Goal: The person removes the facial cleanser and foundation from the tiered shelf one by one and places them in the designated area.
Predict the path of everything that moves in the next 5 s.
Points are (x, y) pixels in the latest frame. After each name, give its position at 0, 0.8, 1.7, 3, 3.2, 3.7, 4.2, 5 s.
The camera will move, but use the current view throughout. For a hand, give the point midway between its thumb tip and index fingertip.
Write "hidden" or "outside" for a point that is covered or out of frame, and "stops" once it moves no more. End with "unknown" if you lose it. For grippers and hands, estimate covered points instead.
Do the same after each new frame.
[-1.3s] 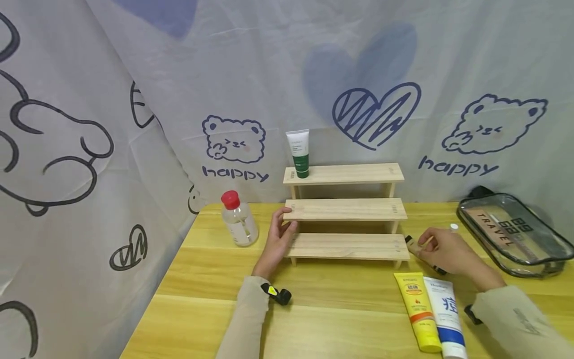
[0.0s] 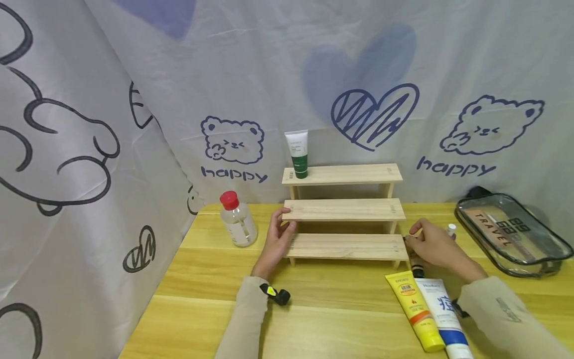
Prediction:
right hand: (400, 234) (387, 212) (351, 189) (309, 163) (305, 161) (301, 158) (297, 159) (301, 161)

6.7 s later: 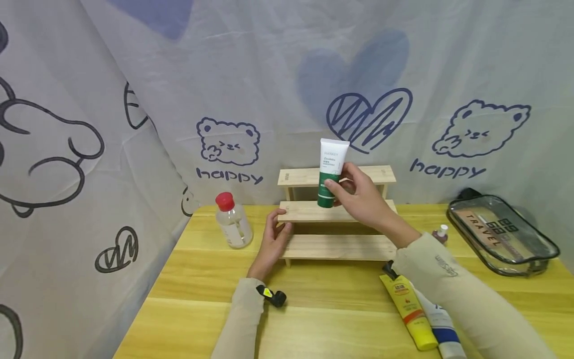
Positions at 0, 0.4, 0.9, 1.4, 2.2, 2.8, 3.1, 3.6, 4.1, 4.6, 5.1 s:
green and white cleanser tube: (330, 174) (343, 186) (362, 198) (385, 209) (407, 231) (419, 255) (427, 262) (434, 270) (446, 277) (445, 285) (446, 288)
right hand: (323, 177) (336, 190) (353, 200) (374, 209) (397, 227) (408, 248) (414, 257) (422, 262) (437, 268) (437, 276) (437, 279)

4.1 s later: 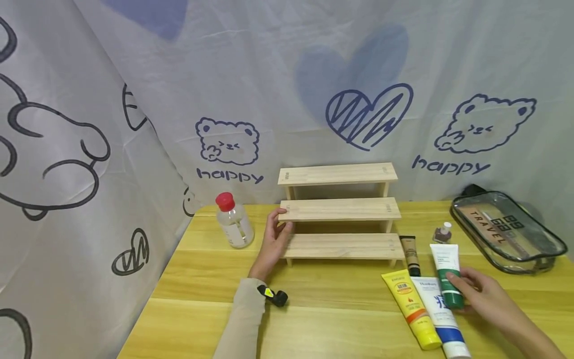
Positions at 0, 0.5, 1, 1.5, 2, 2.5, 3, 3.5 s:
green and white cleanser tube: (448, 275) (448, 284) (449, 287) (446, 285) (453, 297) (455, 299) (457, 307) (456, 305)
right hand: (439, 266) (440, 274) (440, 277) (438, 276) (445, 289) (437, 300) (429, 308) (434, 304)

